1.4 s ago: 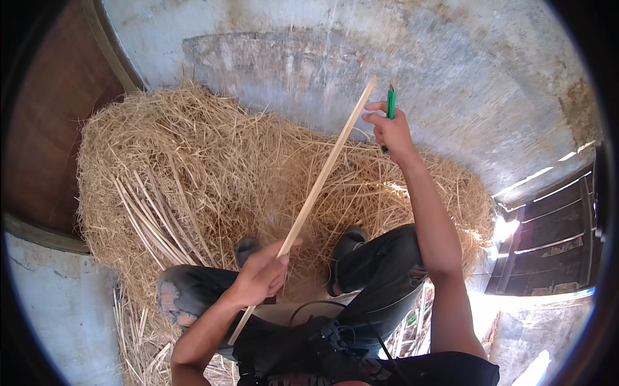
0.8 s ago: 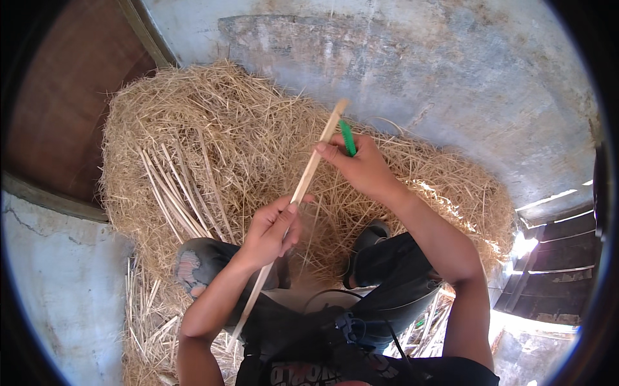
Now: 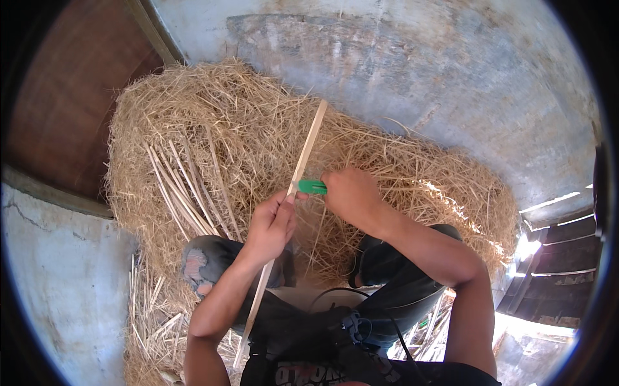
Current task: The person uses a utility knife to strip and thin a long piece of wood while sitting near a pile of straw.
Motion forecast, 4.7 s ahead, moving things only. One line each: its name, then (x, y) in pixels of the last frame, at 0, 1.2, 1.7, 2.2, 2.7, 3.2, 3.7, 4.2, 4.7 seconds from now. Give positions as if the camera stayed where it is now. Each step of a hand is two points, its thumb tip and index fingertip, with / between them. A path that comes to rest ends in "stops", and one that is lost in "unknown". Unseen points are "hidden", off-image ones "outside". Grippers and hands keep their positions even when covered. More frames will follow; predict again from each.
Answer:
long pale wood strip: (285, 207) (291, 207) (279, 205) (279, 206) (301, 227) (288, 213) (295, 216) (282, 210) (280, 204)
green utility knife: (322, 187) (372, 139) (323, 180) (313, 182) (421, 96) (321, 193) (358, 135) (392, 129) (315, 187)
left hand: (291, 198)/(305, 199) (293, 204)/(306, 198) (282, 196)/(293, 186) (285, 199)/(294, 187) (301, 218)/(318, 213) (287, 201)/(305, 201) (298, 204)/(315, 204) (286, 203)/(299, 197) (286, 200)/(292, 188)
right hand: (332, 186)/(334, 189) (362, 148)/(353, 117) (321, 186)/(318, 170) (321, 177)/(323, 179) (409, 108)/(411, 110) (333, 193)/(330, 190) (366, 135)/(367, 137) (390, 140)/(388, 138) (322, 194)/(320, 185)

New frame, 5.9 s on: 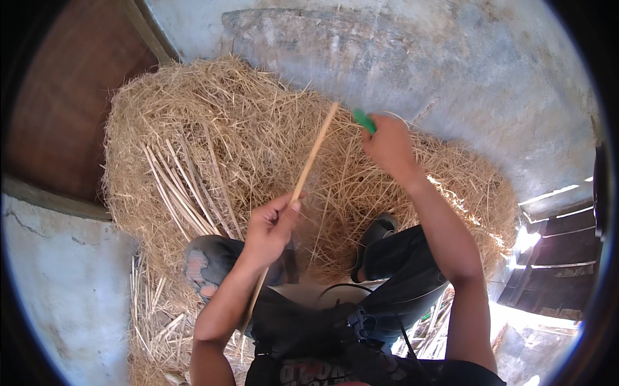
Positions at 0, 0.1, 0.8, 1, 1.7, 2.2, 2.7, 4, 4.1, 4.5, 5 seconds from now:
long pale wood strip: (291, 205) (292, 201) (290, 206) (284, 207) (207, 141) hidden (292, 157) (307, 74) (305, 78) (315, 94) (394, 130)
green utility knife: (369, 125) (333, 174) (351, 161) (329, 181) (385, 117) (324, 194) (367, 147) (323, 159) (321, 157) (333, 134) (431, 90)
left hand: (296, 205)/(304, 195) (294, 199)/(306, 193) (290, 199)/(306, 198) (285, 197)/(302, 196) (210, 147)/(218, 142) unknown
right hand: (366, 135)/(363, 130) (341, 172)/(336, 168) (347, 163)/(326, 124) (332, 184)/(299, 151) (370, 125)/(367, 109) (297, 219)/(289, 215) (347, 128)/(323, 135) (325, 168)/(327, 165) (327, 166)/(326, 161) (339, 141)/(338, 139) (429, 100)/(427, 97)

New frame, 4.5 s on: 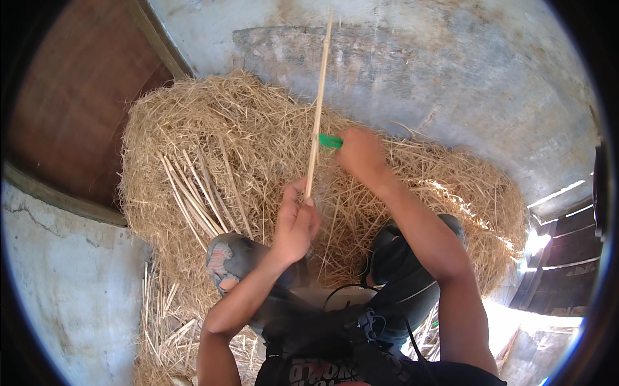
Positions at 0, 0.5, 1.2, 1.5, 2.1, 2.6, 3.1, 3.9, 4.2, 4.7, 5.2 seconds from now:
long pale wood strip: (319, 106) (393, 136) (365, 131) (314, 110) (357, 114) (390, 134) (185, 85) (277, 104) (270, 107) (304, 119) (382, 144)
green utility knife: (339, 143) (429, 97) (485, 120) (447, 111) (416, 105) (460, 94) (506, 133) (315, 196) (323, 184) (329, 158) (423, 95)
left hand: (310, 201)/(311, 182) (342, 240)/(348, 220) (316, 249)/(326, 229) (301, 227)/(305, 204) (317, 237)/(313, 213) (317, 249)/(319, 230) (219, 217)/(231, 197) (287, 205)/(287, 181) (286, 207)/(283, 182) (306, 219)/(304, 194) (334, 245)/(338, 217)
right hand: (344, 149)/(343, 147) (427, 107)/(425, 104) (475, 123)/(475, 128) (435, 118)/(442, 124) (397, 89)/(385, 97) (444, 78)/(436, 86) (497, 118)/(503, 119) (319, 201)/(324, 197) (320, 191)/(326, 188) (335, 163)/(336, 162) (424, 104)/(422, 99)

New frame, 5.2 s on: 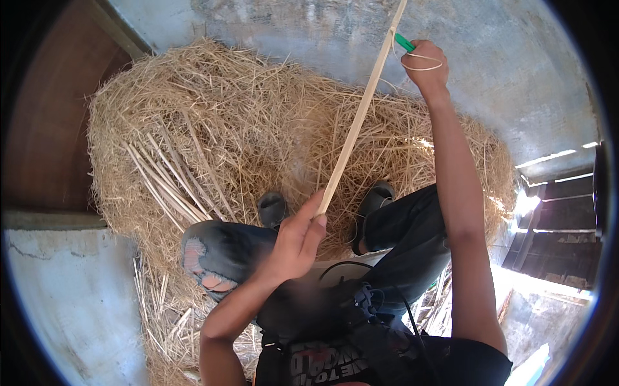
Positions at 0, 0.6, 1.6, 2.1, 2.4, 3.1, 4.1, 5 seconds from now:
long pale wood strip: (367, 99) (392, 105) (315, 78) (315, 69) (303, 68) (380, 109) (324, 86) (301, 86)
green utility knife: (409, 46) (433, 50) (411, 94) (338, 160) (323, 158) (417, 50) (428, 106) (323, 146)
left hand: (320, 220)/(321, 188) (328, 227)/(334, 194) (298, 210)/(302, 185) (308, 201)/(306, 178) (306, 198)/(299, 173) (330, 240)/(335, 213) (294, 225)/(313, 212) (311, 187)/(318, 173)
right hand: (411, 57)/(408, 51) (427, 53)/(432, 49) (404, 101)/(408, 102) (344, 167)/(344, 162) (333, 163)/(333, 158) (415, 61)/(416, 61) (422, 117)/(432, 118) (335, 148)/(337, 147)

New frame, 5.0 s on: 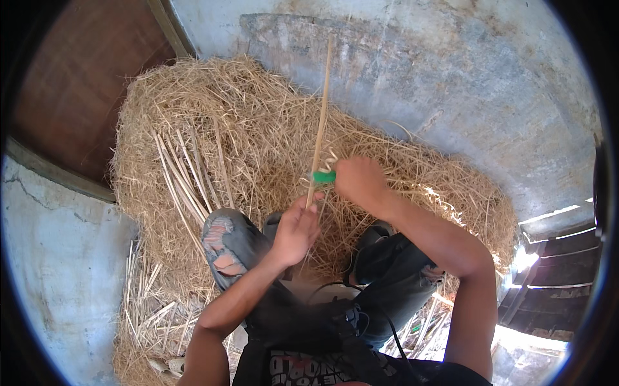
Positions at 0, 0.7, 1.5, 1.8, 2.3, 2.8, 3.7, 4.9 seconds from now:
long pale wood strip: (323, 120) (381, 163) (367, 137) (373, 145) (300, 120) (309, 116) (359, 148) (369, 181)
green utility knife: (333, 177) (446, 131) (404, 120) (416, 118) (436, 132) (318, 192) (397, 113) (441, 116)
left hand: (315, 209)/(324, 198) (310, 257)/(324, 244) (314, 238)/(317, 227) (305, 238)/(307, 227) (282, 217)/(289, 211) (298, 208)/(305, 202) (305, 246)/(312, 235) (282, 284)/(291, 277)
right hand: (343, 179)/(345, 179) (443, 139)/(446, 140) (383, 111)/(390, 114) (397, 109)/(401, 130) (422, 129)/(432, 125) (324, 195)/(329, 194) (402, 122)/(402, 123) (422, 101)/(418, 109)

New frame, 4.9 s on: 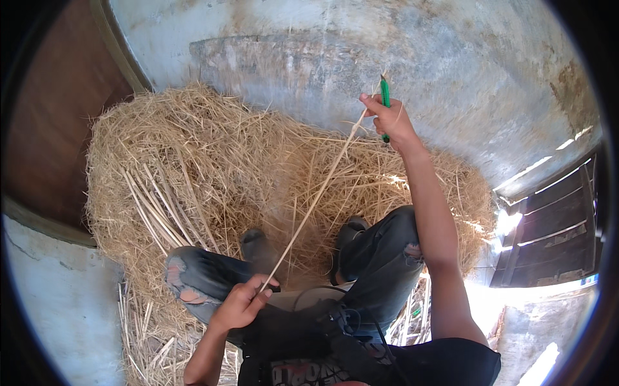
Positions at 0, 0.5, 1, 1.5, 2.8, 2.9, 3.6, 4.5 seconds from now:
long pale wood strip: (328, 178) (277, 200) (258, 200) (256, 207) (248, 204) (249, 206) (241, 201) (239, 203)
green utility knife: (386, 104) (331, 140) (362, 149) (302, 176) (301, 193) (301, 193) (299, 193) (302, 189)
left hand: (268, 292)/(275, 284) (279, 203)/(288, 200) (264, 195)/(274, 205) (280, 201)/(274, 207) (272, 211)/(263, 211) (273, 212)/(264, 211) (264, 212)/(251, 211) (262, 214)/(249, 213)
right hand: (365, 94)/(363, 103) (305, 147)/(309, 158) (367, 162)/(369, 154) (310, 176)/(304, 170) (311, 192)/(297, 187) (309, 193)/(296, 188) (309, 194)/(296, 188) (308, 188)/(296, 184)

